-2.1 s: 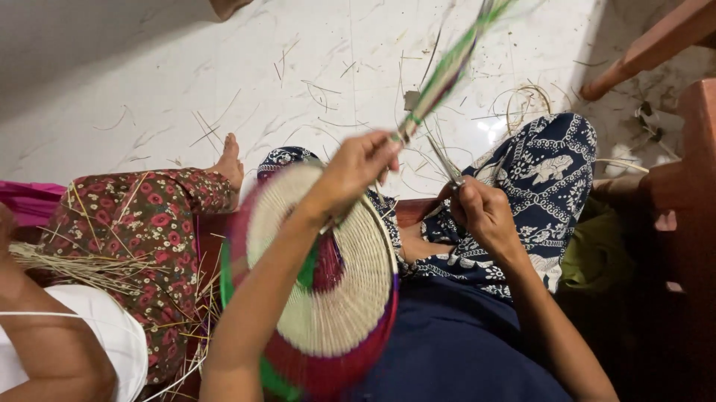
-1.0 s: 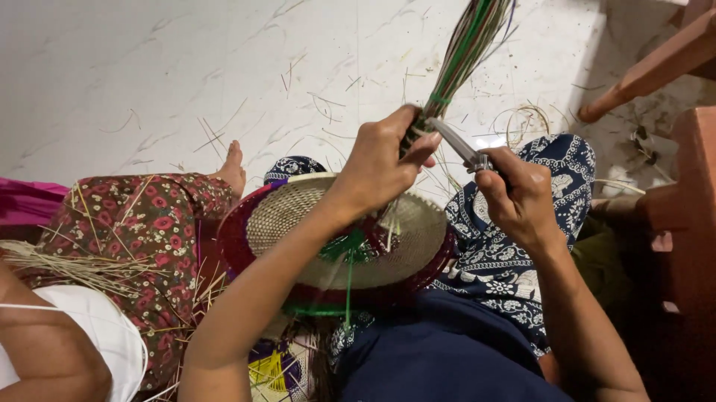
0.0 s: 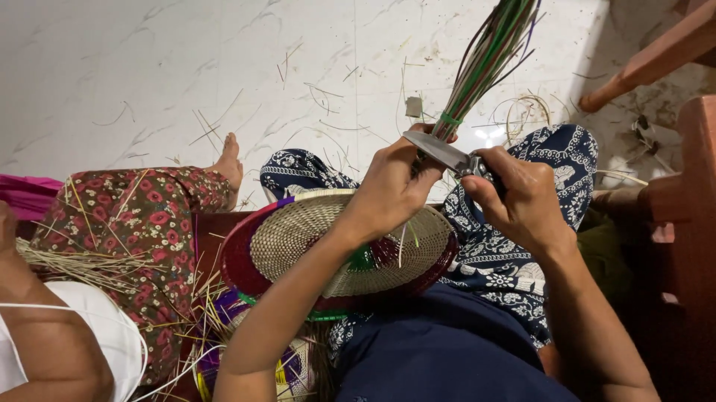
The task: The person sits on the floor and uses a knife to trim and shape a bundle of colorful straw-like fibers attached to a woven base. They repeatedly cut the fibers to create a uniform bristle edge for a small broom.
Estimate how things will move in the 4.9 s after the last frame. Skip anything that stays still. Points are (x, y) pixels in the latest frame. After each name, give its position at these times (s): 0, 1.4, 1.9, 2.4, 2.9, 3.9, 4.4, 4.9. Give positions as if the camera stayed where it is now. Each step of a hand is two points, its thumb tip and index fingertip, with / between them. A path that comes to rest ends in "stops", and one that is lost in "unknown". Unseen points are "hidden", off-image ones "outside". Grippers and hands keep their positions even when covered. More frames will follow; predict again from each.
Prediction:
round woven straw fan: (339, 252) (345, 246) (343, 248) (343, 250) (339, 248) (329, 250) (301, 209) (251, 153)
black-handled knife: (465, 163) (463, 140) (462, 152) (463, 157) (439, 137) (526, 188) (583, 205) (632, 232)
bundle of colorful straw fibers: (483, 61) (475, 51) (481, 59) (483, 63) (447, 54) (403, 42) hidden hidden
left hand: (435, 172)/(446, 154) (465, 176)/(441, 149) (467, 179)/(447, 151) (464, 161)/(457, 162) (434, 161)/(419, 175) (384, 123)/(392, 113) (313, 28)/(341, 31) outside
right hand: (463, 179)/(469, 167) (479, 141)/(469, 180) (470, 165)/(463, 164) (459, 182)/(466, 155) (431, 161)/(451, 136) (549, 184)/(497, 197) (607, 203)/(544, 211) (702, 288)/(691, 314)

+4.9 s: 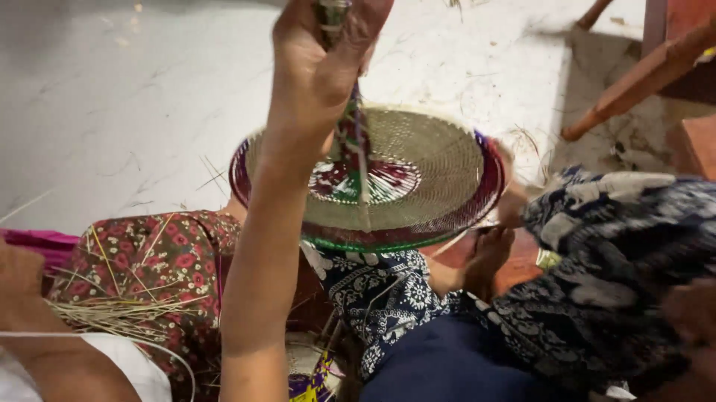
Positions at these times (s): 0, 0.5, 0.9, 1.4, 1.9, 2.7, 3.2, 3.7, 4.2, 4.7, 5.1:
round woven straw fan: (367, 179) (454, 145) (455, 144) (573, 172) (548, 128) (529, 134) (511, 135) (525, 128) (532, 133) stops
black-handled knife: (662, 237) outside outside outside (544, 257) (522, 256) (530, 261) (523, 259) (502, 263) (496, 269) (493, 270)
bundle of colorful straw fibers: hidden hidden hidden (516, 42) (364, 318) (308, 218) (365, 276) (307, 264) (383, 314) (364, 310) (377, 328)
left hand: (371, 19)/(371, 20) (450, 2)/(419, 32) (429, 12)/(393, 12) (563, 93)/(547, 79) (488, 231)/(484, 213) (446, 213)/(449, 211) (476, 227)/(473, 206) (439, 215)/(436, 204) (491, 237)/(483, 230) (472, 239)/(464, 233) (481, 248)/(472, 238)
right hand: outside/(715, 316) outside/(699, 261) outside outside (538, 285)/(511, 261) (539, 268)/(483, 280) (544, 279)/(489, 282) (536, 278)/(484, 280) (526, 275)/(473, 294) (519, 279)/(468, 302) (515, 279)/(468, 303)

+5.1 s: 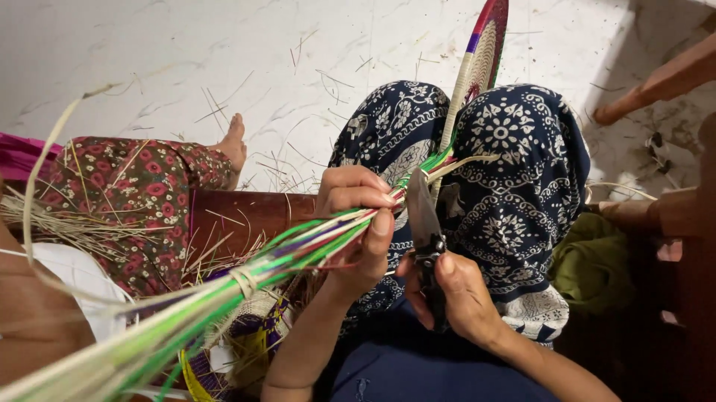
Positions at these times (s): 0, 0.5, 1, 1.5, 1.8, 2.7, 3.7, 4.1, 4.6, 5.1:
round woven straw fan: (474, 76) (467, 74) (459, 83) (464, 81) (469, 74) (477, 80) (481, 59) stops
black-handled knife: (427, 243) (411, 246) (404, 215) (397, 209) (384, 199) (489, 224) (424, 229) (426, 227) (423, 229) (405, 212)
bundle of colorful straw fibers: (242, 281) (228, 301) (249, 340) (211, 288) (214, 304) (264, 111) (238, 173) (233, 187) (231, 197) (256, 310)
left hand: (384, 213)/(387, 201) (320, 215)/(352, 259) (350, 266)/(364, 295) (299, 229)/(330, 275) (308, 230)/(327, 244) (425, 124)/(395, 148) (359, 157)/(359, 205) (352, 161)/(349, 207) (351, 168)/(346, 212) (359, 241)/(361, 269)
right hand: (443, 257)/(398, 273) (424, 264)/(408, 309) (418, 239)/(405, 291) (405, 234)/(398, 279) (399, 213)/(387, 273) (499, 251)/(438, 253) (434, 243)/(399, 266) (436, 242)/(400, 261) (433, 242)/(396, 265) (414, 223)/(393, 263)

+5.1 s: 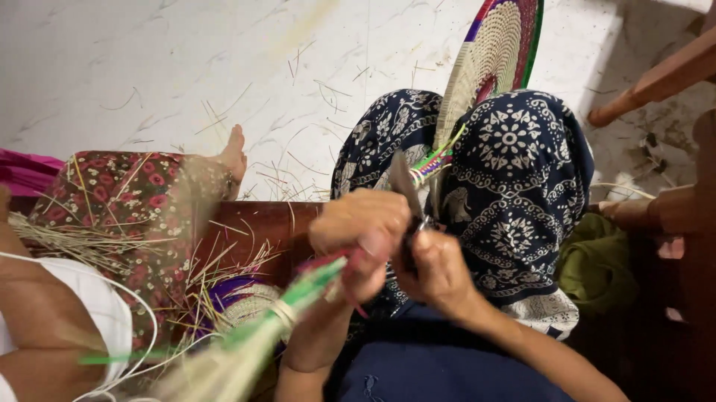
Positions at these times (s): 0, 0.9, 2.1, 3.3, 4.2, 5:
round woven straw fan: (490, 67) (483, 74) (467, 90) (518, 134) (476, 117) (473, 123)
black-handled knife: (414, 218) (408, 203) (469, 236) (557, 248) (436, 234) (416, 219)
bundle of colorful straw fibers: (280, 317) (258, 302) (266, 259) (324, 160) (282, 251) (338, 334)
left hand: (381, 247)/(378, 274) (364, 239)/(362, 265) (390, 244)/(385, 217) (463, 86)/(485, 93) (409, 188)/(403, 178) (420, 216)/(412, 198)
right hand: (424, 228)/(403, 268) (418, 228)/(407, 275) (485, 250)/(441, 275) (580, 269)/(542, 187) (451, 243)/(413, 274) (423, 232)/(400, 267)

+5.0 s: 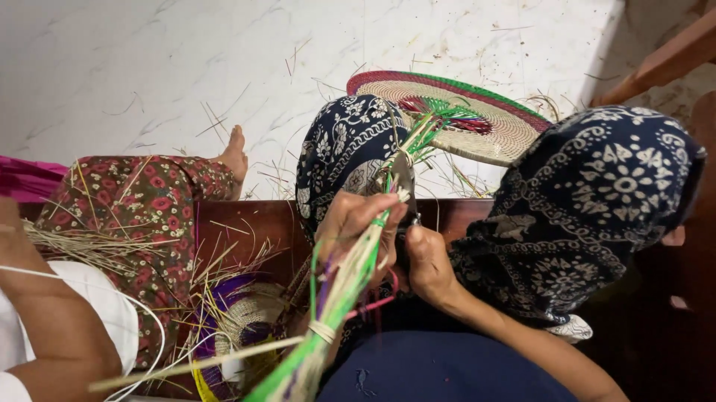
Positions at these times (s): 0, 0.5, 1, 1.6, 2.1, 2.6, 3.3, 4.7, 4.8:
round woven straw fan: (452, 116) (457, 112) (457, 109) (454, 120) (440, 183) (507, 86) (437, 139) (431, 216) (432, 216)
black-handled knife: (407, 214) (410, 196) (403, 211) (414, 196) (516, 153) (541, 137) (510, 196) (496, 181) (494, 181)
bundle of colorful straw fibers: (322, 331) (321, 329) (228, 241) (189, 177) (322, 36) (303, 132) (209, 228) (415, 12) (415, 12)
left hand: (402, 212)/(394, 194) (401, 224)/(398, 205) (381, 193)/(372, 194) (352, 163)/(354, 164) (454, 102)/(451, 102) (459, 156)/(462, 153) (378, 195)/(381, 189) (477, 99)/(462, 106) (481, 102)/(474, 97)
right hand: (414, 227)/(393, 263) (426, 215)/(410, 275) (416, 218)/(396, 280) (436, 206)/(401, 253) (496, 156)/(472, 164) (465, 168)/(490, 160) (466, 214)/(451, 223) (483, 212)/(521, 171) (485, 211)/(522, 170)

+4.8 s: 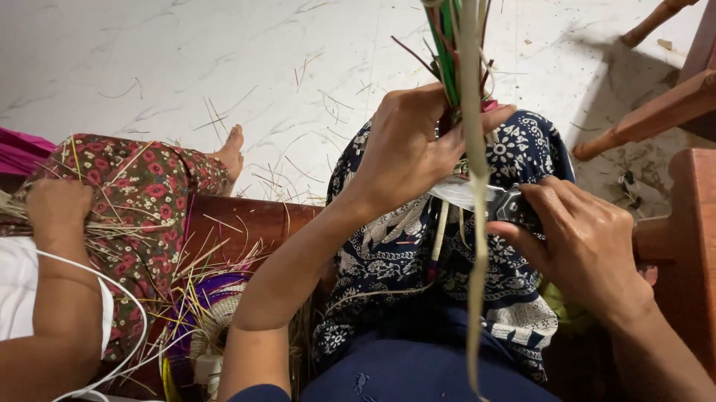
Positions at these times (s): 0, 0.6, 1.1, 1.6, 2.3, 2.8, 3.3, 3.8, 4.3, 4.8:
round woven straw fan: (441, 229) (458, 140) (448, 186) (448, 186) (441, 189) (445, 139) (430, 104) (413, 116) (385, 103) (415, 134)
black-handled knife: (499, 203) (497, 205) (531, 197) (617, 227) (579, 229) (588, 177) (599, 112) (612, 29) (585, 26) (594, 8)
bundle of colorful straw fibers: (456, 45) (377, 75) (143, 150) (329, 64) (329, 64) hidden hidden hidden hidden hidden
left hand: (505, 128)/(496, 124) (459, 216)/(470, 221) (330, 194)/(342, 194) (366, 120)/(308, 84) (484, 186)/(488, 147) (533, 9)/outside outside (556, 6)/outside (545, 26)/outside outside/(515, 56)
right hand: (488, 230)/(525, 196) (478, 232)/(516, 202) (518, 223)/(562, 191) (606, 243)/(619, 218) (581, 250)/(568, 224) unknown

